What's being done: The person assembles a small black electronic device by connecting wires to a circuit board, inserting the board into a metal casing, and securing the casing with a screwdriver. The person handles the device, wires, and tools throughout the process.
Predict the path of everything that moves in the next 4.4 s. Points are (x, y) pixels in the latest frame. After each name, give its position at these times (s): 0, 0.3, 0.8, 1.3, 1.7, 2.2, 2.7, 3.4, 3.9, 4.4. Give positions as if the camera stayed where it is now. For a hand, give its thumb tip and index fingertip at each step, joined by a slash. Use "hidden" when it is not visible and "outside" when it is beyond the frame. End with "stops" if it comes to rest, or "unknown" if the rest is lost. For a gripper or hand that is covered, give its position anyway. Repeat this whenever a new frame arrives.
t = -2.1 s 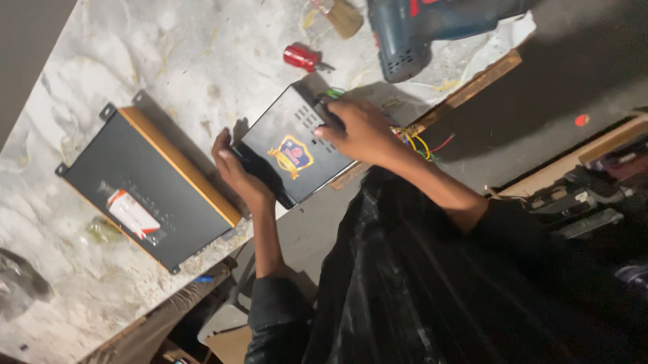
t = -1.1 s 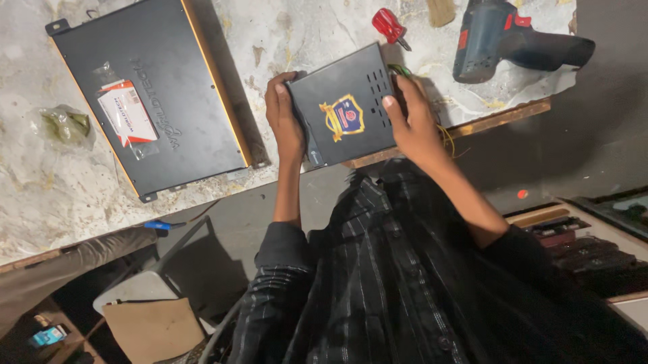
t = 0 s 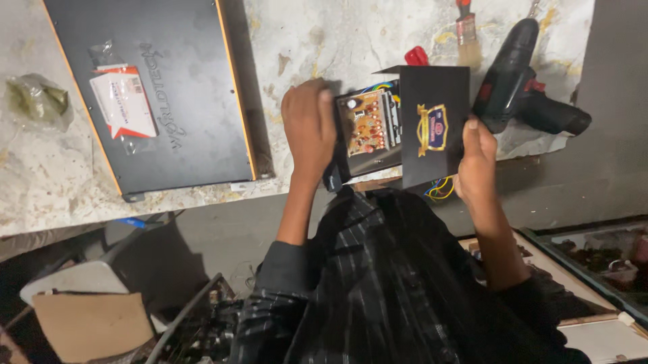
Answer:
black metal cover with shield sticker: (434, 126) (472, 110) (460, 112) (457, 121) (443, 130) (375, 123) (375, 131) (371, 130) stops
left hand: (332, 92)/(331, 82) (406, 126)/(384, 81) (395, 127)/(384, 90) (385, 114)/(381, 100) (329, 113)/(319, 91) (308, 115)/(308, 92) (308, 115)/(310, 91) (310, 111)/(313, 92) stops
right hand: (474, 122)/(454, 115) (495, 123)/(464, 118) (487, 127)/(471, 123) (491, 134)/(472, 128) (483, 137)/(464, 133) (423, 121)/(419, 107) (420, 130)/(421, 110) (419, 129)/(419, 113) (419, 138)/(422, 119) (414, 135)/(413, 117)

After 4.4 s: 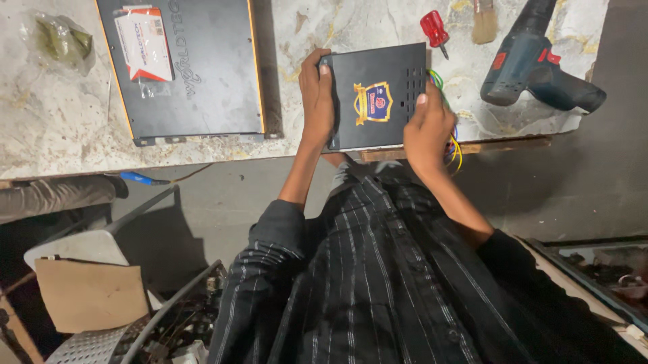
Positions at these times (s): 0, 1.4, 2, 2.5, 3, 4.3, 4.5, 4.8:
black metal cover with shield sticker: (379, 97) (355, 125) (356, 169) (361, 196) (382, 210) (448, 198) (446, 203) (451, 208)
black car stereo chassis with circuit board and wires: (374, 100) (370, 119) (373, 168) (379, 194) (386, 202) (448, 206) (447, 210) (451, 213)
left hand: (324, 67)/(326, 52) (270, 102)/(305, 82) (275, 132)/(310, 114) (298, 155)/(318, 135) (350, 154)/(357, 140) (361, 157)/(393, 138) (359, 162)/(390, 145) (393, 179)/(392, 140)
right hand: (423, 98)/(424, 80) (405, 141)/(434, 87) (410, 219)/(453, 162) (411, 253)/(449, 200) (402, 214)/(428, 169) (473, 136)/(459, 133) (475, 143)/(463, 140) (480, 150)/(475, 141)

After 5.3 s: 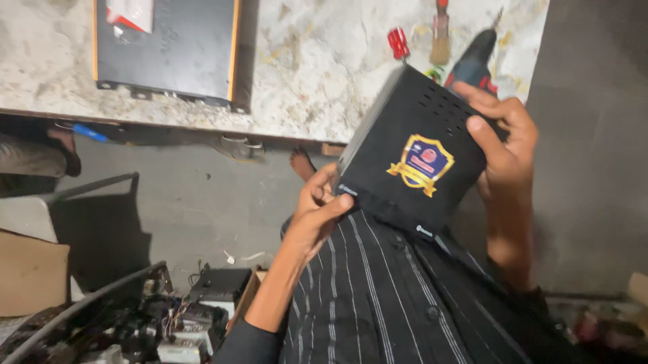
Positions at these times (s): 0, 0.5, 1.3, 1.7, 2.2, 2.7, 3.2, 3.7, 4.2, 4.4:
black metal cover with shield sticker: (423, 152) (428, 147) (452, 167) (462, 167) (475, 179) (485, 190) (453, 196) (320, 212) (324, 217) (326, 214)
black car stereo chassis with circuit board and wires: (415, 157) (416, 139) (433, 169) (442, 170) (453, 183) (461, 195) (434, 200) (336, 210) (340, 217) (342, 215)
left hand: (349, 195)/(353, 161) (351, 173)/(337, 112) (370, 227)/(358, 145) (372, 241)/(370, 153) (371, 253)/(393, 157) (371, 268)/(391, 181) (358, 274)/(368, 198) (250, 213)/(260, 157) (252, 218)/(262, 160) (255, 217)/(263, 159)
right hand: (473, 123)/(480, 116) (487, 156)/(490, 110) (500, 199)/(503, 174) (498, 198)/(506, 171) (508, 210)/(510, 204) (506, 219)/(512, 204) (473, 218)/(486, 152) (423, 235)/(432, 192) (434, 218)/(454, 195) (447, 200)/(447, 185)

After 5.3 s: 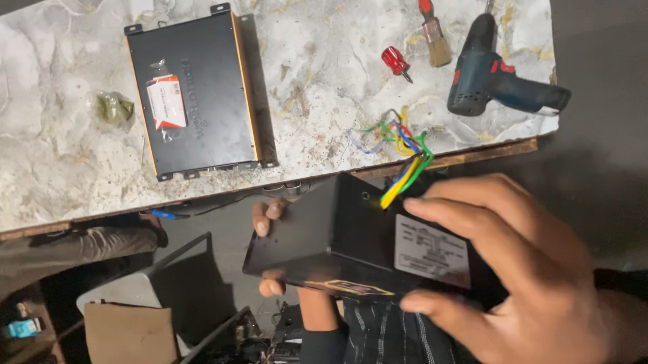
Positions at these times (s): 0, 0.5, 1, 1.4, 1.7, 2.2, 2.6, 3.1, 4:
black metal cover with shield sticker: (339, 255) (346, 255) (337, 252) (339, 272) (335, 259) (335, 253) (343, 245) (362, 249) (366, 263)
black car stereo chassis with circuit board and wires: (354, 241) (357, 246) (352, 243) (342, 207) (345, 228) (355, 247) (362, 241) (373, 241) (376, 254)
left hand: (281, 291)/(266, 237) (281, 305)/(256, 249) (282, 310)/(256, 257) (284, 311)/(256, 261) (280, 307)/(253, 260) (284, 290)/(269, 238) (292, 292)/(274, 237) (296, 297)/(276, 240) (293, 311)/(267, 251)
right hand: (415, 284)/(438, 208) (391, 294)/(423, 203) (390, 302)/(426, 229) (400, 329)/(427, 254) (405, 318)/(424, 247) (428, 236)/(407, 213) (407, 214)/(395, 194) (461, 181)/(433, 189) (437, 234)/(433, 214)

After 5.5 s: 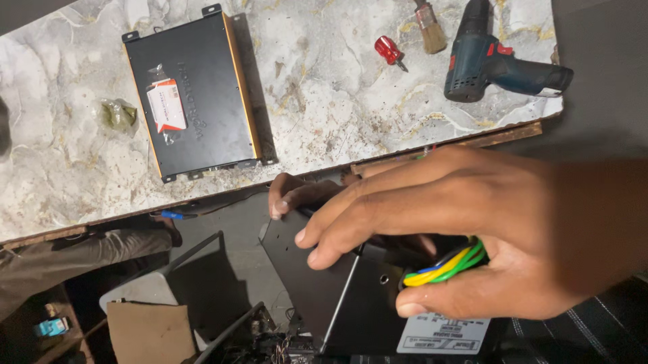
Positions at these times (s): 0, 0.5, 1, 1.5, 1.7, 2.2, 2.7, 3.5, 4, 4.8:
black metal cover with shield sticker: (344, 298) (348, 317) (348, 328) (349, 263) (352, 244) (372, 230) (388, 242) (351, 241) (348, 251) (369, 198)
black car stereo chassis with circuit board and wires: (364, 273) (358, 286) (358, 292) (359, 255) (363, 228) (385, 228) (400, 238) (362, 239) (359, 249) (368, 194)
left hand: (274, 314)/(253, 284) (262, 298)/(254, 297) (255, 302)/(257, 302) (266, 307)/(259, 252) (261, 295)/(265, 230) (288, 191)/(328, 160) (297, 180)/(342, 154) (278, 228)/(297, 195) (280, 228)/(297, 194) (267, 209)/(292, 174)
right hand: (417, 311)/(330, 264) (434, 321)/(407, 250) (448, 340)/(440, 280) (424, 332)/(350, 216) (412, 278)/(338, 167) (387, 283)/(326, 190) (391, 296)/(345, 210) (354, 291)/(358, 212) (366, 331)/(321, 213) (386, 181)/(349, 113)

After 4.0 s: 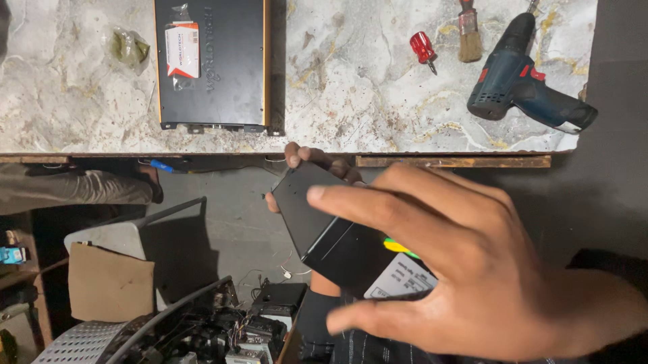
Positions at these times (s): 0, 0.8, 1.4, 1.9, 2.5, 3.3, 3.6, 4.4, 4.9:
black metal cover with shield sticker: (339, 238) (373, 189) (417, 169) (399, 136) (385, 98) (378, 106) (379, 101) (377, 103) (374, 109)
black car stereo chassis with circuit board and wires: (351, 238) (373, 184) (401, 175) (389, 138) (378, 95) (372, 100) (374, 95) (372, 97) (369, 102)
left hand: (271, 201)/(296, 171) (262, 178)/(296, 148) (324, 188)/(315, 132) (298, 134)/(293, 59) (372, 88)/(347, 35) (387, 71)/(338, 40) (382, 64)/(341, 40) (374, 71)/(341, 44) (368, 77)/(337, 53)
right hand: (346, 321)/(331, 184) (399, 171)/(377, 91) (467, 93)/(439, 65) (457, 84)/(464, 31) (391, 141)/(424, 114) (419, 146)/(404, 102) (414, 140)/(405, 99) (432, 149)/(431, 130) (410, 165)/(415, 173)

